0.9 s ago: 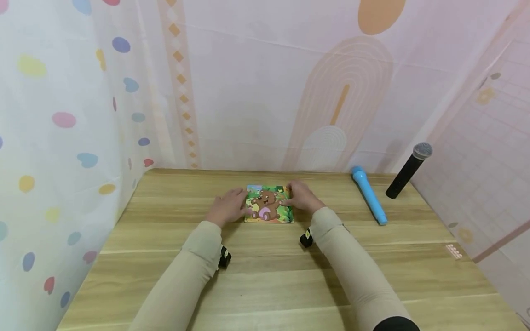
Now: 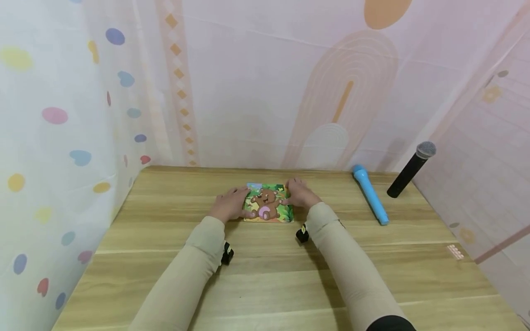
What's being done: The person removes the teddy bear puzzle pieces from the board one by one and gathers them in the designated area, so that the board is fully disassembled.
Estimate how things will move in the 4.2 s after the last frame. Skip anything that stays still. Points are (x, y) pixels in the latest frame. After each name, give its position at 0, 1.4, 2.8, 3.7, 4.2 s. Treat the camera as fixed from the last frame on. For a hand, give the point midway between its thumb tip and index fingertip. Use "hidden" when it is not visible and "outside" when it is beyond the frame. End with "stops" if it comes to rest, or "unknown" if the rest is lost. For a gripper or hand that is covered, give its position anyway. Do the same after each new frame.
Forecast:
green corner puzzle piece with yellow bee: (282, 188) (281, 190) (282, 189) (285, 190) (295, 191)
right hand: (270, 195) (273, 197) (269, 192) (276, 191) (287, 190)

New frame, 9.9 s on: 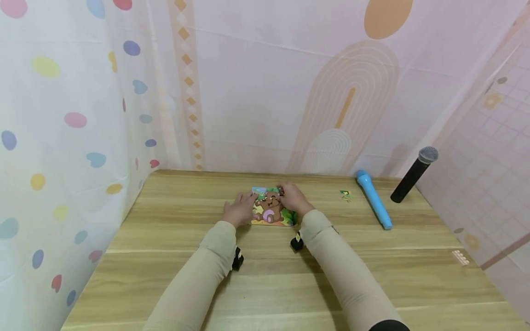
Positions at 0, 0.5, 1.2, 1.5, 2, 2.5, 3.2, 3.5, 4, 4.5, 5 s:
brown and green bear-head puzzle piece: (273, 192) (275, 191) (293, 190) (302, 191) (318, 192) (323, 193) (322, 193) (322, 193) stops
right hand: (265, 191) (266, 190) (284, 190) (293, 189) (309, 190) (314, 193) (307, 193) (308, 194) (294, 187) (259, 197) (254, 198)

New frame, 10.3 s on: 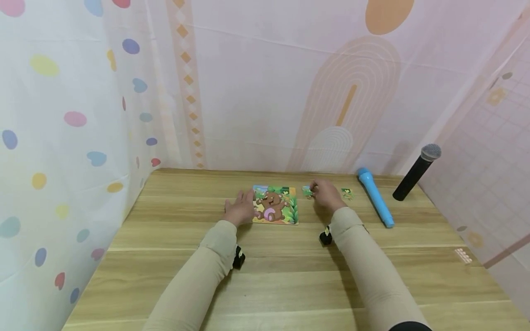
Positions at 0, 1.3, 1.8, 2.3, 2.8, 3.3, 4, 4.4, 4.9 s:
right hand: (300, 191) (293, 186) (277, 203) (275, 204) (275, 203) (273, 202) (277, 200) stops

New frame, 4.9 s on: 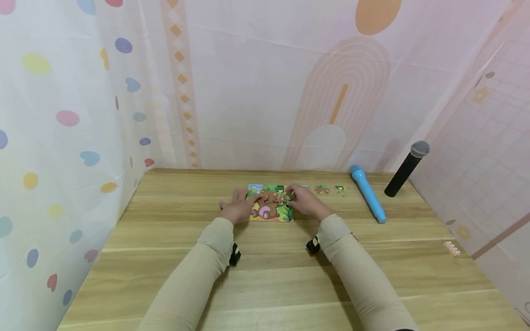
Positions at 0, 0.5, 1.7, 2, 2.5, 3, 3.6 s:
green puzzle piece with bear paw: (283, 199) (291, 196) (322, 198) (332, 199) (341, 202) stops
right hand: (275, 197) (284, 194) (317, 195) (326, 197) (333, 200) (335, 203) (324, 192)

